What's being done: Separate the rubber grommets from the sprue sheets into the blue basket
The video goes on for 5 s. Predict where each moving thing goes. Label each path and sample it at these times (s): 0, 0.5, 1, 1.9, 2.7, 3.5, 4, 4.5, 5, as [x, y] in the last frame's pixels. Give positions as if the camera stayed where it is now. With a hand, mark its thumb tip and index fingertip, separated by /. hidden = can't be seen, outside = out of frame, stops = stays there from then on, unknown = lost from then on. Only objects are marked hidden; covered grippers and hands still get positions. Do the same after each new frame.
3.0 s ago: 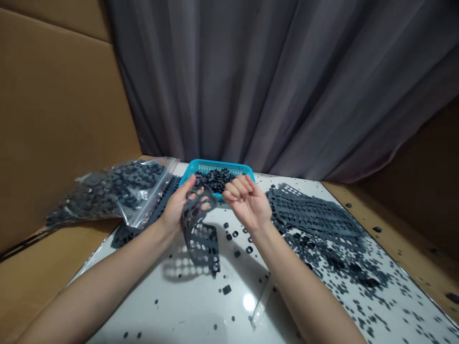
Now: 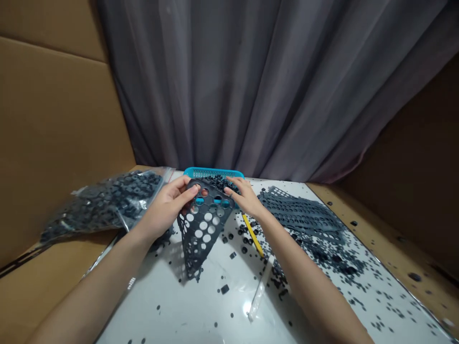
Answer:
stripped perforated rubber sheet: [202, 225] [253, 205] [323, 236] hidden hidden hidden hidden hidden hidden
rubber sprue sheet with grommets: hidden hidden hidden [154, 220] [228, 283] [219, 283] [206, 284] [217, 266] [217, 277]
left hand: [198, 186]/[198, 191] [212, 204]/[209, 193] [190, 236]/[191, 227] [137, 242]/[128, 196] [236, 234]/[233, 225] [230, 234]/[229, 241] [215, 212]/[213, 218] [224, 215]/[217, 229] [225, 239]/[227, 242]
right hand: [227, 188]/[226, 178] [283, 170]/[282, 178] [315, 210]/[316, 209] [177, 216]/[178, 225] [247, 232]/[246, 219] [230, 232]/[238, 238] [252, 202]/[248, 214] [248, 211]/[242, 218] [228, 244]/[235, 238]

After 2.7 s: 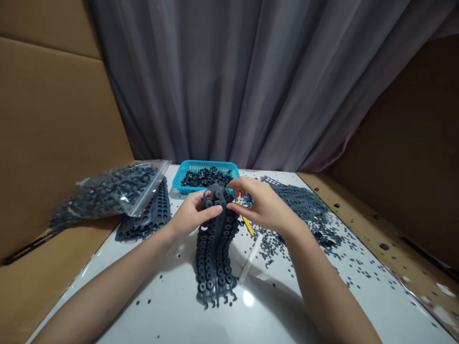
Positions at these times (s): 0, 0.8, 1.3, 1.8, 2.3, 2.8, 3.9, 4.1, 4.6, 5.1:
rubber sprue sheet with grommets: [216, 244] [209, 245] [198, 247] [208, 235] [208, 243] [211, 239] [203, 214] [194, 223] [188, 254] [187, 256]
left hand: [223, 207]/[221, 202] [219, 208]/[219, 216] [206, 191]/[205, 198] [214, 195]/[209, 208] [215, 214]/[218, 218] [214, 196]/[212, 209] [199, 203]/[205, 192] [185, 200]/[197, 189] [208, 202]/[204, 203] [205, 205]/[200, 202]
right hand: [231, 204]/[231, 194] [218, 205]/[226, 212] [235, 180]/[234, 191] [232, 187]/[227, 193] [217, 217]/[224, 213] [215, 195]/[220, 202] [236, 177]/[232, 186] [232, 172]/[233, 179] [222, 180]/[223, 178] [227, 184]/[221, 178]

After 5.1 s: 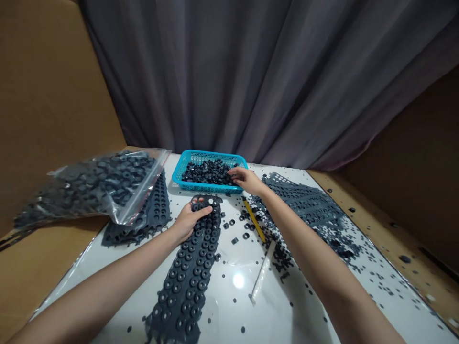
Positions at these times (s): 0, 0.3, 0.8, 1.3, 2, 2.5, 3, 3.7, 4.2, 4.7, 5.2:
rubber sprue sheet with grommets: [191, 269] [190, 267] [191, 272] [195, 273] [196, 273] [204, 259] [204, 263] [203, 266] [205, 261] [204, 264] [205, 265]
left hand: [213, 207]/[205, 201] [214, 206]/[211, 202] [217, 212]/[214, 207] [218, 200]/[206, 208] [212, 194]/[202, 201] [216, 205]/[215, 196] [220, 206]/[220, 198] [213, 199]/[211, 205] [211, 205]/[213, 201] [215, 215]/[213, 176] [215, 212]/[220, 200]
right hand: [235, 181]/[228, 174] [236, 179]/[233, 176] [217, 226]/[227, 224] [222, 210]/[226, 219] [236, 190]/[240, 205] [232, 179]/[231, 177] [219, 211]/[229, 211] [242, 177]/[244, 189] [236, 181]/[233, 177] [218, 221]/[232, 220] [218, 219]/[222, 217]

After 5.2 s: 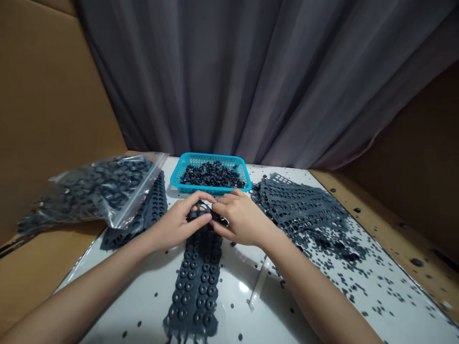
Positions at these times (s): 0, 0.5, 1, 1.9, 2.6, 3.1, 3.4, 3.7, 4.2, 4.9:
rubber sprue sheet with grommets: [199, 269] [200, 267] [199, 260] [192, 279] [177, 320] [206, 243] [202, 253] [203, 250] [200, 257] [204, 248]
left hand: [209, 215]/[214, 203] [202, 202]/[199, 207] [200, 198]/[198, 198] [151, 181]/[190, 180] [155, 202]/[179, 213] unknown
right hand: [212, 222]/[217, 220] [209, 206]/[214, 218] [221, 190]/[225, 201] [210, 269]/[192, 278] [201, 325]/[201, 339] [213, 225]/[208, 222] [230, 199]/[233, 191] [223, 223]/[223, 209] [218, 238]/[227, 235] [238, 193]/[242, 204]

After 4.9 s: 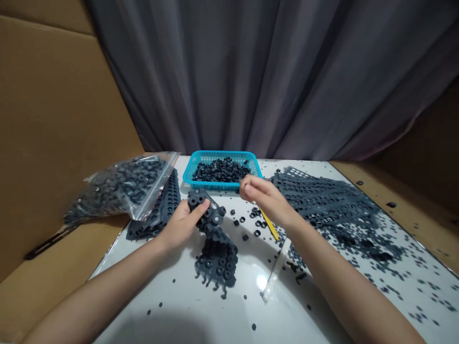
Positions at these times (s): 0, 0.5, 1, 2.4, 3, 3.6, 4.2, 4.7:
rubber sprue sheet with grommets: [214, 239] [213, 237] [210, 240] [205, 216] [207, 218] stops
small black rubber grommet: hidden hidden hidden [245, 177] [249, 183] [252, 189] [249, 190] hidden
left hand: [210, 200]/[211, 212] [220, 219]/[218, 222] [212, 217]/[209, 218] [210, 203]/[209, 194] [212, 204]/[211, 198] [211, 202]/[211, 197] [212, 203]/[212, 198] [210, 200]/[210, 202]
right hand: [245, 186]/[250, 197] [221, 222]/[233, 226] [243, 185]/[250, 200] [250, 167]/[237, 188] [242, 195]/[250, 203] [266, 173]/[253, 201] [256, 177]/[248, 197] [240, 203]/[239, 202]

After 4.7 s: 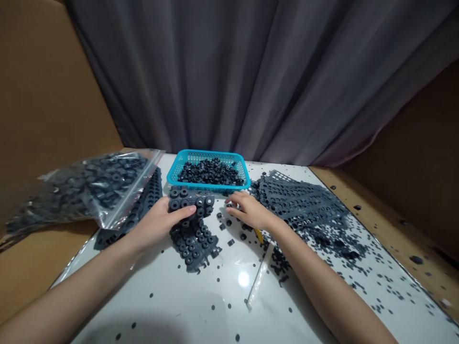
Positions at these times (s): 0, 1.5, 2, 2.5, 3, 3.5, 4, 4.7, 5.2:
rubber sprue sheet with grommets: [192, 226] [200, 284] [197, 278] [194, 279] [196, 282] [198, 282] [202, 256] [202, 270] [203, 269]
small black rubber grommet: hidden hidden hidden hidden hidden hidden [233, 224] [221, 233] [224, 230]
left hand: [196, 205]/[196, 206] [195, 308]/[197, 293] [193, 300]/[199, 284] [192, 278]/[187, 273] [192, 286]/[192, 283] [192, 288]/[191, 284] [207, 258]/[196, 235] [200, 238]/[210, 245] [197, 239]/[207, 235]
right hand: [227, 207]/[226, 205] [222, 314]/[235, 327] [229, 294]/[237, 316] [251, 223]/[241, 224] [232, 222]/[232, 224] [232, 220]/[232, 223] [218, 235]/[218, 237] [205, 247]/[201, 236] [210, 235]/[208, 230]

